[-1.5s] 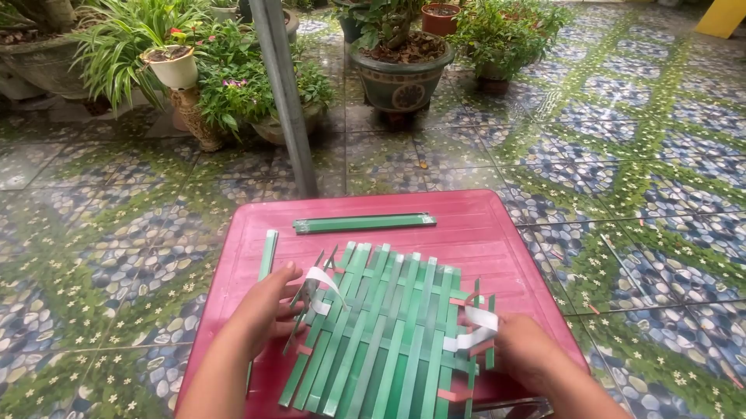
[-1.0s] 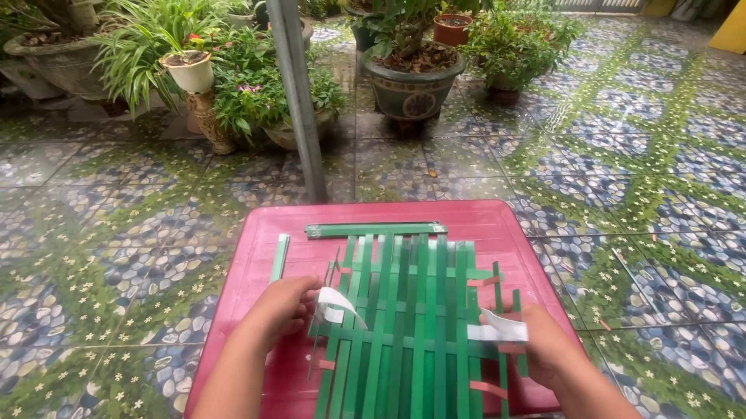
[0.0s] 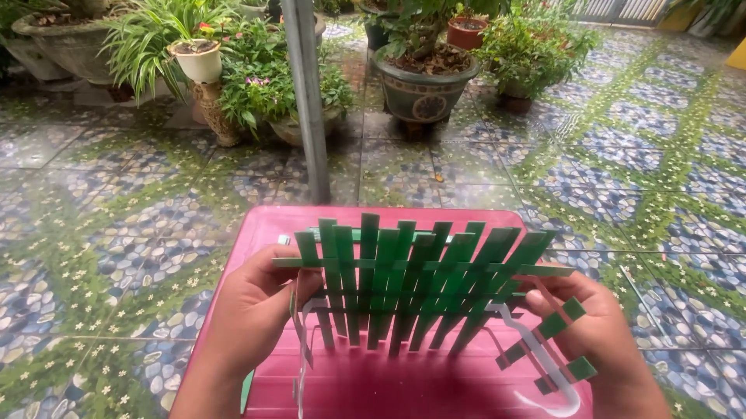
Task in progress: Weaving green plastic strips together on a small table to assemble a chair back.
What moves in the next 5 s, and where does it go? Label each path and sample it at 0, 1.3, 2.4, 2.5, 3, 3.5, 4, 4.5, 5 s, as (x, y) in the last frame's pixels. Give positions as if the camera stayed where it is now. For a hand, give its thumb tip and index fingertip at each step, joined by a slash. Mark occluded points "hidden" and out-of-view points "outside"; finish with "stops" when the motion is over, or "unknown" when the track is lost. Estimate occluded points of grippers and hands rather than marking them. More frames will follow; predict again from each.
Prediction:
woven green strip panel: (408, 285) (400, 311) (393, 291) (392, 294) (405, 288) (409, 273) (417, 286) stops
left hand: (319, 276)/(323, 263) (305, 286)/(316, 273) (313, 281)/(321, 272) (314, 282)/(322, 273) (314, 278)/(322, 272) (321, 266)/(327, 261) (327, 271)/(327, 270) (324, 280)/(325, 273) (337, 305)/(332, 296)
right hand: (527, 294)/(519, 278) (238, 265)/(284, 191) (371, 205)/(391, 159) (373, 223)/(395, 196) (629, 140)/(552, 148) (532, 252)/(510, 254) (526, 291)/(504, 272) (514, 298)/(501, 291) (496, 312)/(519, 326)

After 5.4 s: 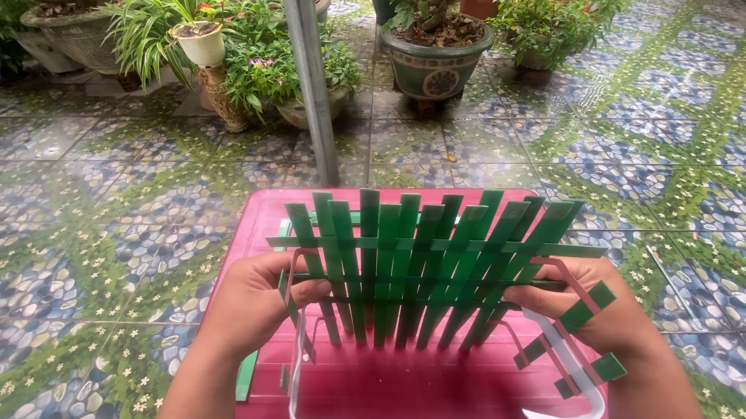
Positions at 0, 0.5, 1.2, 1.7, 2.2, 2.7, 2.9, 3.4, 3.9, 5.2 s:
left hand: (331, 285)/(330, 278) (331, 286)/(335, 276) (306, 272)/(308, 258) (290, 244)/(299, 237) (321, 243)/(322, 191) (339, 236)/(340, 200) (352, 239)/(349, 198) (333, 235)/(343, 216) (224, 232)/(264, 222) (364, 357)/(364, 339)
right hand: (507, 293)/(527, 305) (525, 288)/(517, 283) (551, 270)/(536, 260) (568, 257)/(543, 251) stops

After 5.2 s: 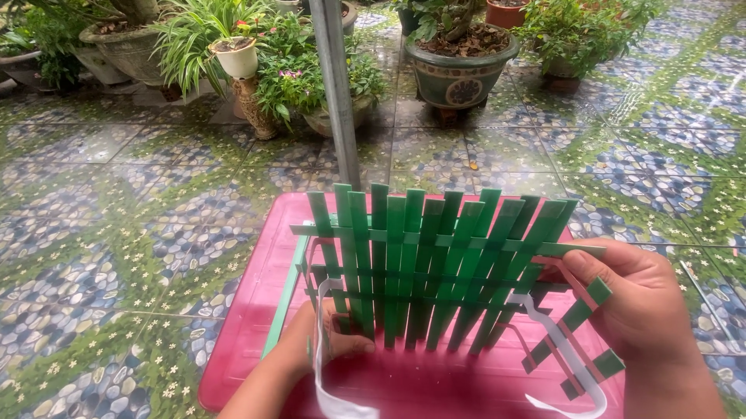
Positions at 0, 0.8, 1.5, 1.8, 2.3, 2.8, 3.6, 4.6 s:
woven green strip panel: (429, 268) (428, 276) (426, 277) (426, 277) (432, 274) (426, 276) (422, 277) (396, 270)
taped bundle of green strips: (369, 222) (369, 222) (369, 222) (369, 222) (369, 222) (391, 216) outside (401, 85)
left hand: (373, 349)/(374, 333) (361, 359)/(341, 329) (266, 328)/(266, 312) (276, 315)/(265, 306) (323, 230)/(335, 236) (328, 224)/(335, 233) (283, 171)/(314, 160) (307, 187)/(327, 156)
right hand: (568, 256)/(546, 250) (569, 256)/(550, 249) (570, 253)/(551, 251) (569, 254)/(550, 252) (569, 252)/(548, 250) (565, 253)/(539, 249) (558, 252)/(535, 254) (597, 223)/(568, 204)

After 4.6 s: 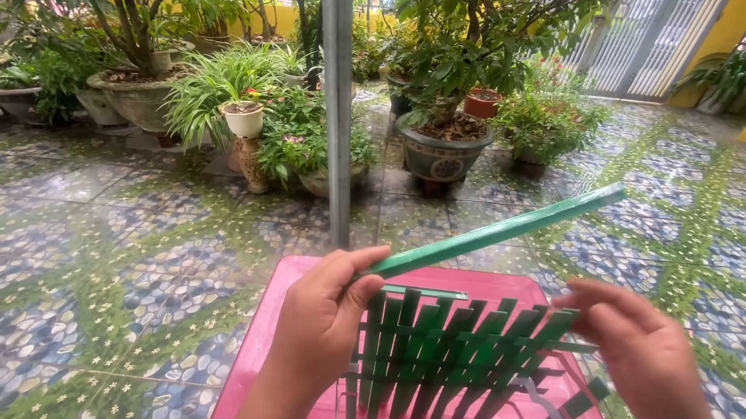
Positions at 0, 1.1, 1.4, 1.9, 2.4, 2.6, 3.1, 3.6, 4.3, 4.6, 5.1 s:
taped bundle of green strips: (490, 234) (519, 275) (502, 276) (495, 270) stops
left hand: (376, 279)/(386, 250) (387, 298)/(393, 259) (375, 308)/(375, 260) (380, 309)/(364, 277) (377, 308)/(358, 263) (377, 309)/(356, 262) (373, 309)/(353, 261) (372, 308)/(350, 256) (371, 306)/(354, 271) (372, 307)/(353, 267) (372, 306)/(362, 278)
right hand: (592, 316)/(567, 297) (648, 261)/(634, 256) (632, 256)/(621, 252) (619, 252)/(603, 244) (613, 252)/(596, 247) (613, 251)/(596, 248) (614, 251)/(597, 251) (618, 250)/(610, 241) (620, 246)/(614, 241) (619, 244)/(615, 240) (619, 248)/(611, 236)

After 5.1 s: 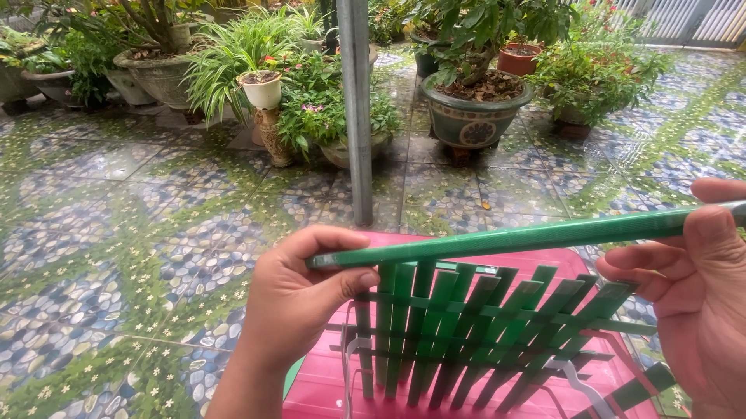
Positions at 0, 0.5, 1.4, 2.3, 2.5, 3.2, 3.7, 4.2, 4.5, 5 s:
woven green strip panel: (470, 334) (468, 336) (465, 336) (481, 339) stops
taped bundle of green strips: (530, 239) (540, 239) (510, 136) (536, 174) (558, 194) (550, 205) (529, 248) (524, 252) (530, 217) (519, 239)
left hand: (376, 281)/(363, 248) (376, 281)/(380, 261) (376, 270)/(387, 265) (383, 271)/(394, 272) (397, 276)/(409, 263) (405, 274)/(384, 285) (416, 284)/(407, 282) (411, 277)/(399, 279) (411, 268)/(413, 260) (418, 270)/(437, 254)
right hand: (711, 205)/(696, 191) (712, 207)/(695, 183) (591, 313)/(579, 293) (605, 299)/(587, 282) (603, 303)/(585, 287) (601, 299)/(582, 284) (598, 299)/(578, 286) (593, 297)/(572, 288) (587, 300)/(566, 290) (582, 300)/(561, 291)

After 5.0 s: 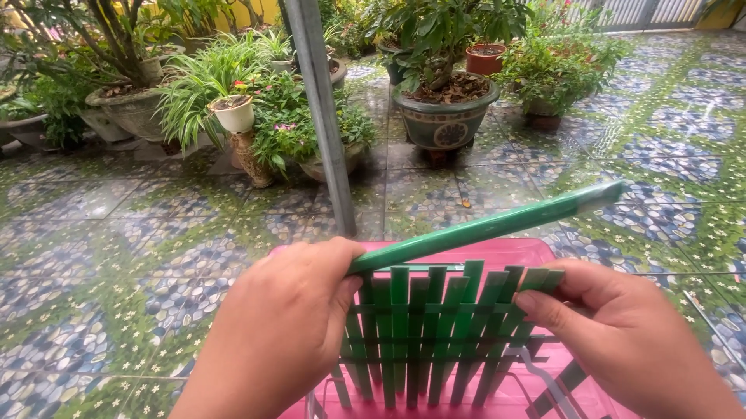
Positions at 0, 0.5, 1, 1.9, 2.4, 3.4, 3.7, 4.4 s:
woven green strip panel: (420, 338) (418, 338) (418, 338) (426, 335) (430, 336) (432, 332) stops
taped bundle of green strips: (445, 239) (437, 258) (437, 249) (436, 246) (434, 260) (419, 248) stops
left hand: (349, 280)/(371, 262) (363, 284)/(365, 279) (366, 284)/(348, 283) (389, 272)/(364, 282) (419, 288)/(391, 283) (409, 272)/(381, 276) stops
right hand: (516, 291)/(500, 285) (514, 294)/(500, 291) (513, 294)/(498, 291) (516, 293)/(494, 295) (516, 293)/(493, 289) (517, 292)/(494, 294) (517, 292)/(503, 302) (514, 292)/(493, 292)

